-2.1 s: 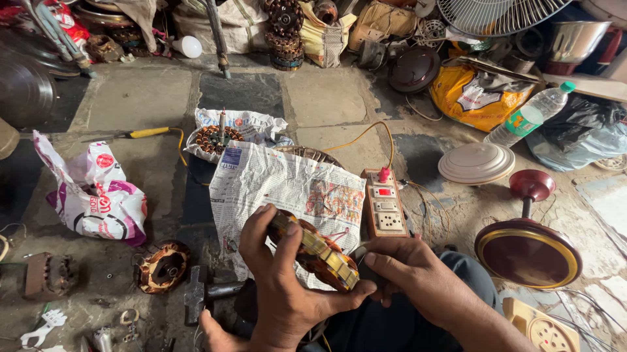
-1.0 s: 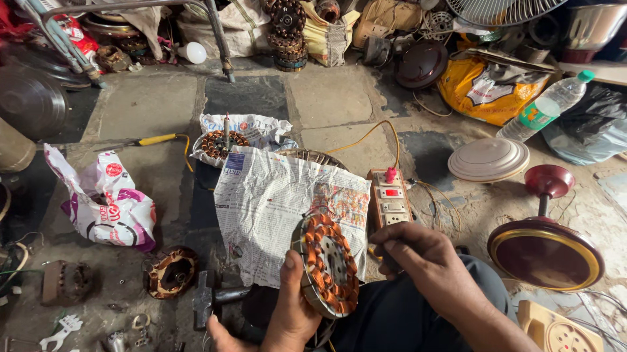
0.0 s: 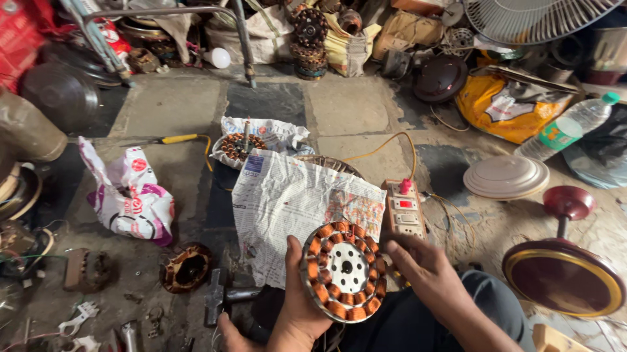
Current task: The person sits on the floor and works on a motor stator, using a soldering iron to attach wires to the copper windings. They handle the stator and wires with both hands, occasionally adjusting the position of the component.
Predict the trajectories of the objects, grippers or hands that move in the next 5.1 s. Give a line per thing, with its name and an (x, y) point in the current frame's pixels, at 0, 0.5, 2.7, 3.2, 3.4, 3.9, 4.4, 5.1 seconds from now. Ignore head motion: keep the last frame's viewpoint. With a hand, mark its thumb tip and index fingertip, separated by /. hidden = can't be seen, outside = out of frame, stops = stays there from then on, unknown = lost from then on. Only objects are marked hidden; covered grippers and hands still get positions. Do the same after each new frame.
copper-wound stator with perforated silver centre: (345, 271) (342, 268) (331, 241) (329, 263) (318, 251) (319, 247) (323, 248) (323, 250)
left hand: (289, 240)/(349, 235) (301, 230)/(349, 234) (301, 223)/(326, 217) (284, 233)/(309, 238) (268, 222)/(292, 227) (279, 219)/(284, 217) (314, 238)/(283, 209) (305, 244)/(296, 239)
right hand: (390, 245)/(383, 238) (374, 258)/(360, 254) (446, 251)/(438, 237) (367, 258)/(357, 262) (361, 255)/(347, 257) (360, 263)/(352, 261) (367, 265)/(361, 258) (385, 200)/(374, 193)

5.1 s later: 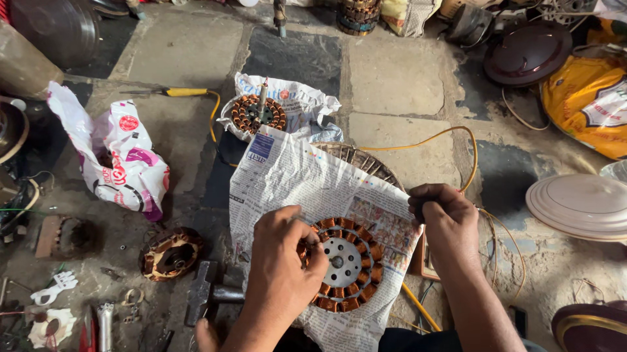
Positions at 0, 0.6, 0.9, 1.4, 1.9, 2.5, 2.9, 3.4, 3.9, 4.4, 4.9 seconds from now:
copper-wound stator with perforated silver centre: (339, 264) (341, 262) (344, 260) (353, 254) (354, 254) (341, 262) (341, 262) (339, 262) (344, 259) (346, 258) (351, 255)
small piece of sandpaper: (418, 208) (384, 232) (356, 239) (361, 218) (420, 206) (428, 241) (435, 216) (425, 220) (388, 228) (351, 223) (379, 208)
left hand: (318, 248)/(309, 241) (329, 237)/(318, 232) (329, 237)/(323, 231) (347, 227)/(340, 218) (347, 229)/(340, 219) (271, 192)/(267, 191) (319, 231)/(278, 200) (312, 243)/(308, 230) (331, 233)/(322, 227) (346, 230)/(335, 221) (342, 230)/(334, 222)
right hand: (426, 206)/(414, 196) (388, 217)/(382, 214) (360, 234)/(358, 226) (365, 218)/(368, 211) (425, 186)/(416, 190) (435, 225)/(428, 229) (435, 222)/(432, 206) (426, 222)/(430, 200) (384, 227)/(381, 217) (351, 222)/(354, 216) (376, 202)/(374, 198)

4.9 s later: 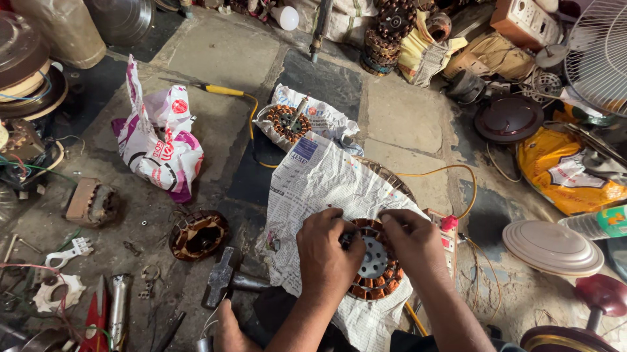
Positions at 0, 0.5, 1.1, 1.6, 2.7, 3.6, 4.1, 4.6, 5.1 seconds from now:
small piece of sandpaper: (386, 225) (363, 229) (404, 236) (368, 231) (361, 228) (357, 227) (386, 219) (397, 204) (408, 228)
left hand: (356, 239)/(350, 230) (360, 235)/(353, 231) (357, 238)/(351, 228) (365, 236)/(359, 227) (368, 236)/(359, 230) (369, 239)/(359, 225) (369, 239)/(361, 228) (366, 242)/(357, 230) (332, 236)/(328, 212)
right hand: (385, 219)/(381, 216) (365, 228)/(367, 225) (409, 226)/(396, 219) (378, 232)/(378, 226) (376, 230)/(374, 222) (377, 231)/(371, 224) (396, 226)/(391, 218) (401, 219)/(401, 201) (410, 227)/(414, 209)

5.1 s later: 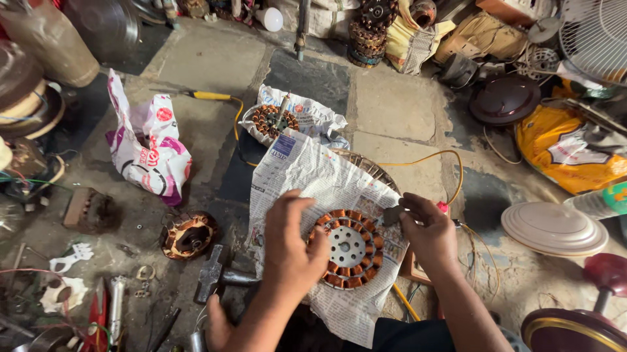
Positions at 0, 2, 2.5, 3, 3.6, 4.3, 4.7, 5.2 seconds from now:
black pronged metal tool: hidden (506, 346) (506, 346) (506, 346) (487, 342) outside outside hidden
right hand: (403, 216)/(406, 198) outside outside/(582, 337) outside (440, 340)/(461, 334) outside outside/(462, 338) (386, 299)/(376, 277)

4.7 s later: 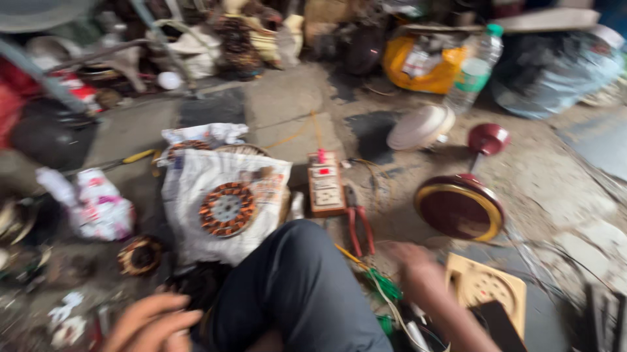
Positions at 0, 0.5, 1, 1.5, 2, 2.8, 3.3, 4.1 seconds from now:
yellow twin wire lead with black plug: (356, 277) (356, 277) (229, 276) outside (218, 287) (179, 274) (153, 292) (177, 288)
left hand: (187, 313)/(200, 308) outside (230, 285)/(232, 292) outside outside/(222, 343) (189, 271)/(199, 268) (153, 274)/(152, 273) (174, 286)/(173, 280)
right hand: (411, 271)/(397, 245) (331, 244)/(321, 232) (305, 252)/(301, 240) (327, 235)/(329, 227) (242, 269)/(243, 279) (274, 242)/(263, 231) (362, 166)/(368, 153) (358, 200)/(371, 199)

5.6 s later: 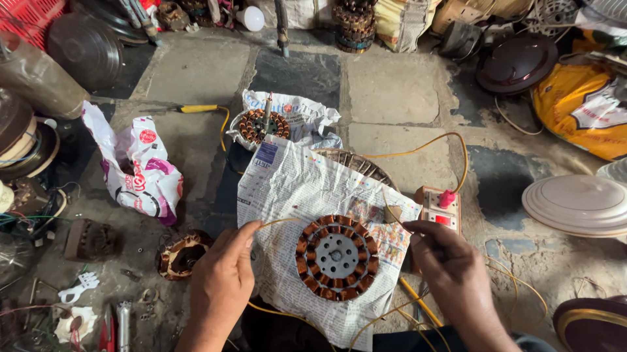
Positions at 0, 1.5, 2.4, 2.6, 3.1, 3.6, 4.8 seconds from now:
yellow twin wire lead with black plug: (289, 315) (280, 312) (278, 309) (279, 308) (292, 326) (293, 317) (278, 308)
left hand: (248, 242)/(256, 224) (266, 245)/(267, 224) (266, 240)/(265, 221) (269, 239)/(267, 221) (275, 253)/(276, 248) (285, 233)/(286, 227) (214, 261)/(218, 261)
right hand: (415, 242)/(409, 231) (375, 259)/(370, 246) (376, 259)/(366, 245) (375, 260)/(367, 246) (410, 268)/(405, 252) (392, 234)/(379, 220) (440, 251)/(461, 233)

